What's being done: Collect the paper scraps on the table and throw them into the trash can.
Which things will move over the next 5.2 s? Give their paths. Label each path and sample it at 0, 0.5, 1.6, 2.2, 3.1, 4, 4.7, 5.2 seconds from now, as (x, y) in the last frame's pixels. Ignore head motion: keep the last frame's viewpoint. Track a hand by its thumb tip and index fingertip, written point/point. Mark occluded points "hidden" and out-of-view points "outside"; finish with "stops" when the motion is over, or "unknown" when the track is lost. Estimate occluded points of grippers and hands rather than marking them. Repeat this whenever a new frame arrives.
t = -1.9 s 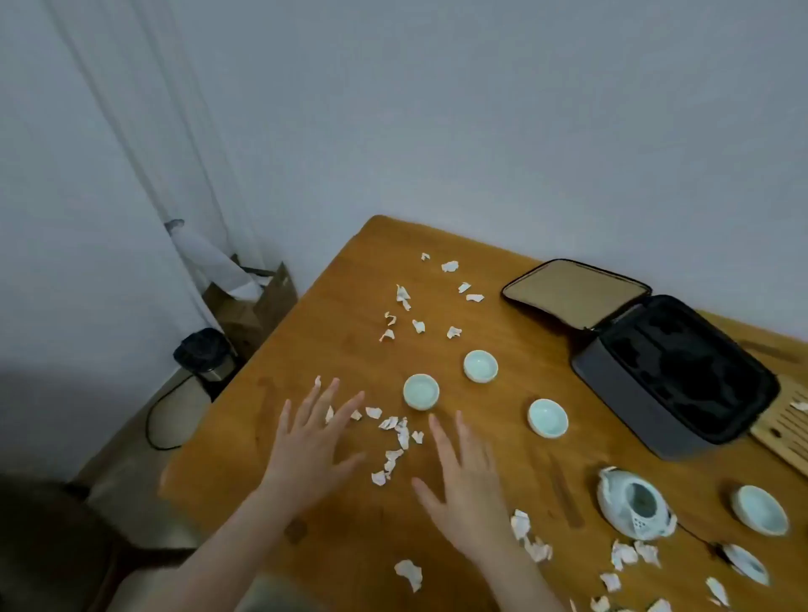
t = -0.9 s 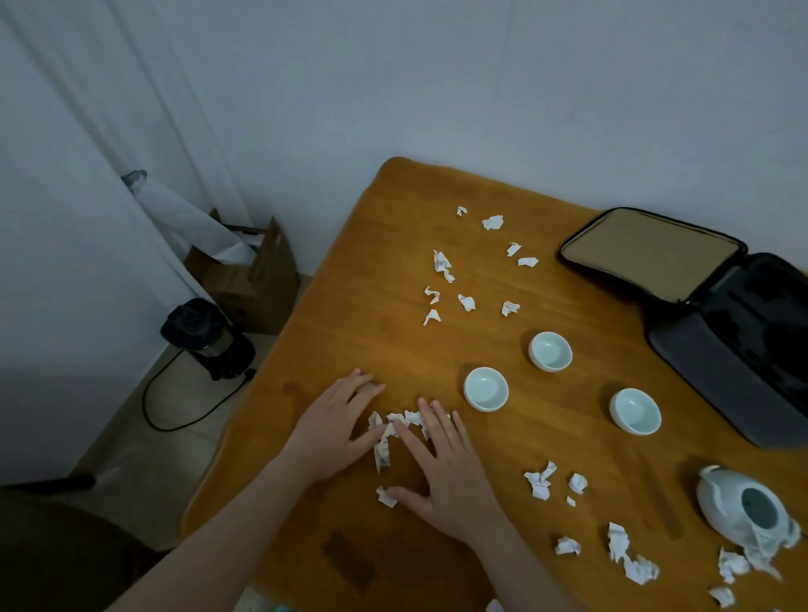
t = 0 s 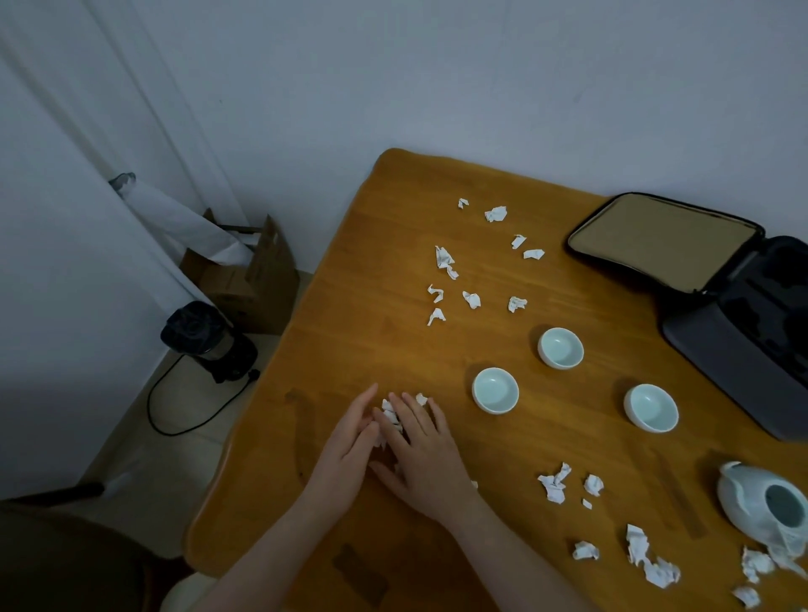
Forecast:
bunch of white paper scraps: (391, 416) (398, 416) (523, 459) (527, 449) (567, 387) (542, 328) (578, 281) (597, 285)
bunch of white paper scraps: (470, 271) (470, 271) (470, 271) (470, 271) (470, 271) (471, 272) (518, 259) (520, 243)
left hand: (377, 417)/(380, 384) (354, 414)/(356, 385) (478, 471)/(473, 451) (452, 374)/(445, 412) (411, 279)/(425, 293) (496, 307)/(483, 250) (543, 290)/(535, 235) (542, 254)/(529, 211)
right hand: (373, 457)/(377, 412) (385, 419)/(394, 421) (525, 435)/(533, 467) (533, 424)/(541, 455) (574, 365)/(566, 383) (546, 309)/(541, 325) (590, 262)/(579, 287) (610, 268)/(597, 290)

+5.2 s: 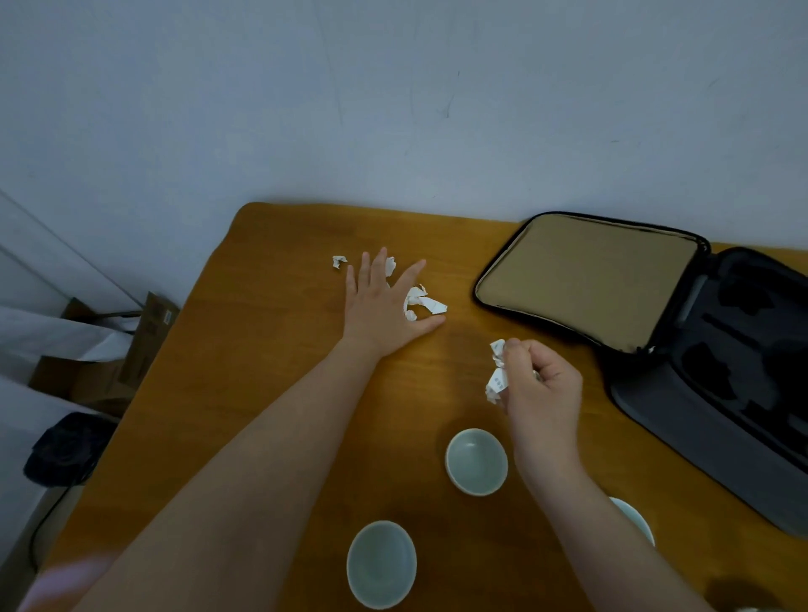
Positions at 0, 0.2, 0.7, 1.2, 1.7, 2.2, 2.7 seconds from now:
bunch of white paper scraps: (497, 372) (498, 373) (495, 374) (471, 406) (499, 498) outside hidden
bunch of white paper scraps: (418, 300) (425, 305) (424, 310) (380, 343) (364, 450) outside outside
left hand: (443, 314)/(419, 259) (435, 308)/(427, 285) (428, 309)/(413, 317) (378, 292)/(370, 331) (346, 389)/(349, 438) outside outside
right hand: (513, 342)/(501, 377) (513, 342)/(504, 379) (510, 347)/(506, 387) (487, 371)/(481, 414) (514, 471)/(504, 490) outside unknown

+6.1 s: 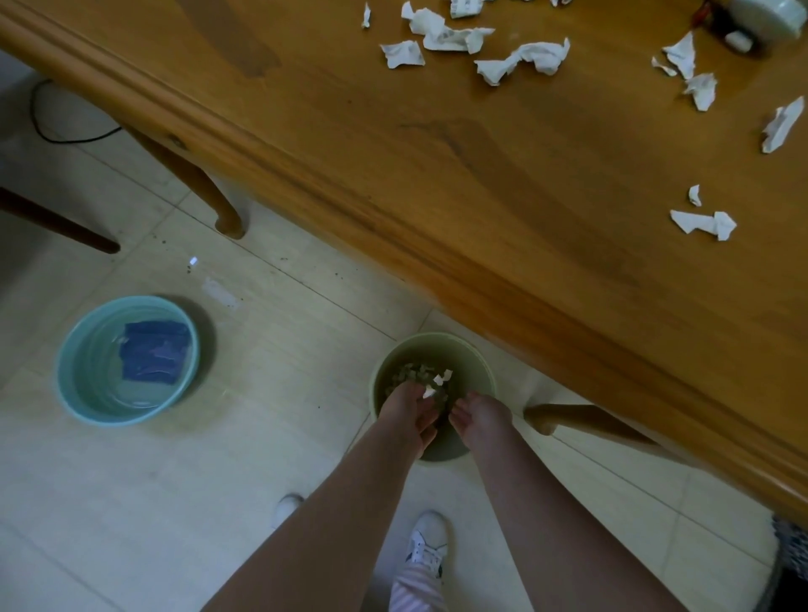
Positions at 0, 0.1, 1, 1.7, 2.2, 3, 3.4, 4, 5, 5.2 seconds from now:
right hand: (465, 399)/(462, 398) (464, 401)/(463, 400) (313, 349)/(306, 347) outside outside outside outside outside outside outside

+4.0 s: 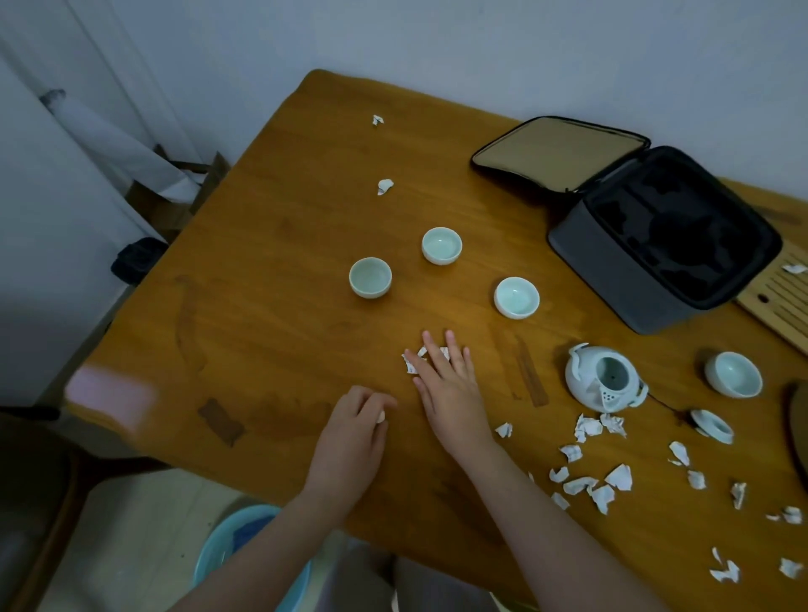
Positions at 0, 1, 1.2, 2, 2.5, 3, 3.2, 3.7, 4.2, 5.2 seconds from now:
bunch of white paper scraps: (423, 360) (459, 409) (461, 400) (472, 402) (462, 397) (422, 372) (411, 369) (430, 399) (431, 384) (487, 439)
left hand: (381, 419)/(394, 404) (484, 418)/(482, 369) (473, 397)/(466, 391) (489, 392)/(470, 393) (474, 391)/(456, 412) (431, 367)/(442, 376) (415, 365)/(410, 385) (444, 399)/(426, 382) (436, 378)/(425, 389) (503, 410)/(515, 428)
right hand: (418, 374)/(408, 349) (514, 377)/(511, 340) (512, 391)/(513, 343) (501, 389)/(508, 343) (529, 358)/(512, 339) (497, 442)/(493, 429) (489, 425)/(483, 417) (471, 410)/(468, 401) (477, 412)/(473, 403) (498, 422)/(502, 417)

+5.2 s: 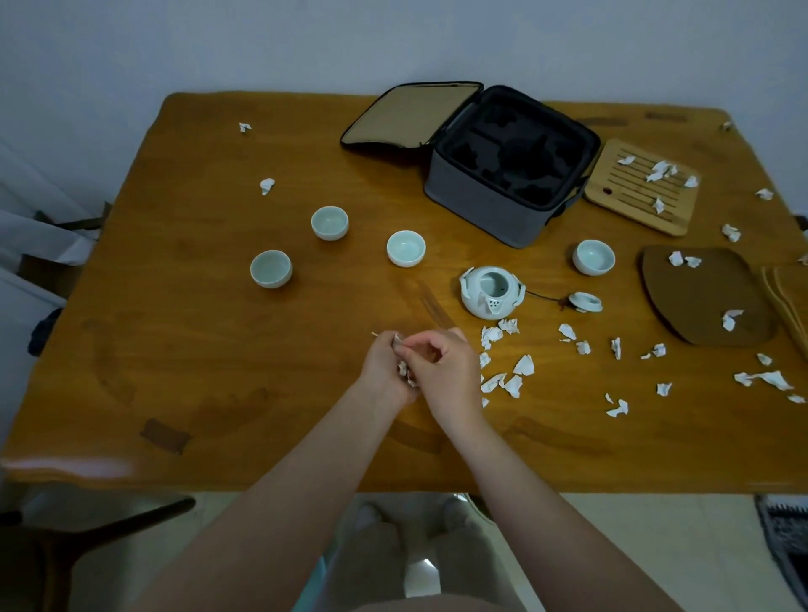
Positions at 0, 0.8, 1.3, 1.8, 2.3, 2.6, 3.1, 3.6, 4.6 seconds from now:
bunch of white paper scraps: (403, 368) (395, 323) (387, 339) hidden hidden hidden hidden (498, 352) (489, 379)
bunch of white paper scraps: (504, 361) (487, 363) (484, 351) (489, 341) (535, 334) (565, 330) (543, 342) (522, 353) hidden
left hand: (410, 341)/(415, 348) (372, 318)/(383, 323) (369, 337)/(356, 334) (381, 335)/(369, 339) (462, 370)/(427, 374) (479, 395)/(437, 382) (453, 388)/(447, 389) (466, 339)/(461, 359) (455, 364)/(452, 389)
right hand: (398, 347)/(400, 342) (463, 399)/(483, 328) (476, 367)/(484, 338) (491, 339)/(498, 340) (512, 328)/(520, 347) (541, 320)/(552, 353) (514, 356)/(518, 358) (516, 356)/(526, 341) (524, 338)/(542, 351)

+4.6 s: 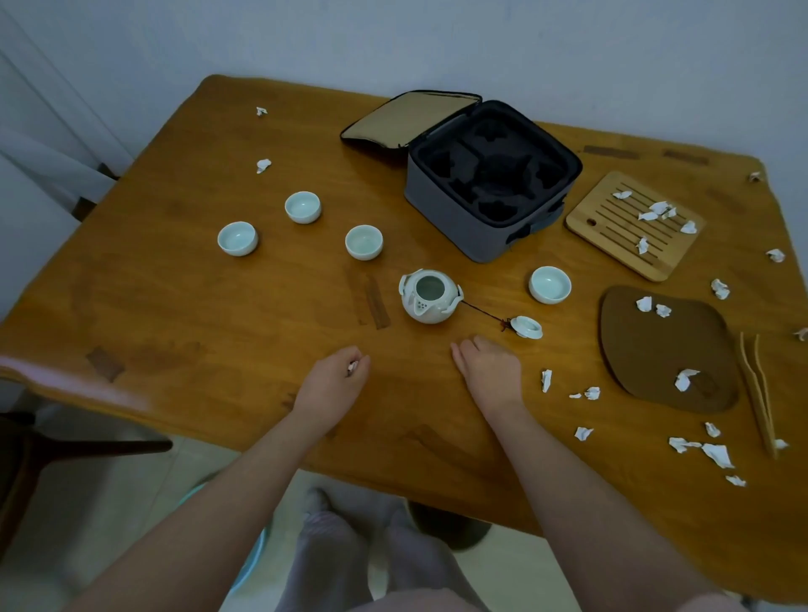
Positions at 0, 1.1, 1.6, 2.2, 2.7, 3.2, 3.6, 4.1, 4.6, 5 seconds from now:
bunch of white paper scraps: (352, 367) (384, 540) outside (460, 561) (453, 537) (448, 520) (448, 520) (448, 520) hidden hidden
bunch of white paper scraps: hidden (486, 492) (474, 593) (496, 541) (483, 528) (471, 517) (449, 505) (449, 505) hidden hidden
left hand: (366, 357)/(354, 379) (413, 459)/(414, 493) (424, 543)/(427, 565) (437, 517)/(449, 518) unknown
right hand: (457, 351)/(470, 366) (486, 448)/(492, 469) (470, 537)/(472, 554) (498, 519)/(485, 521) unknown

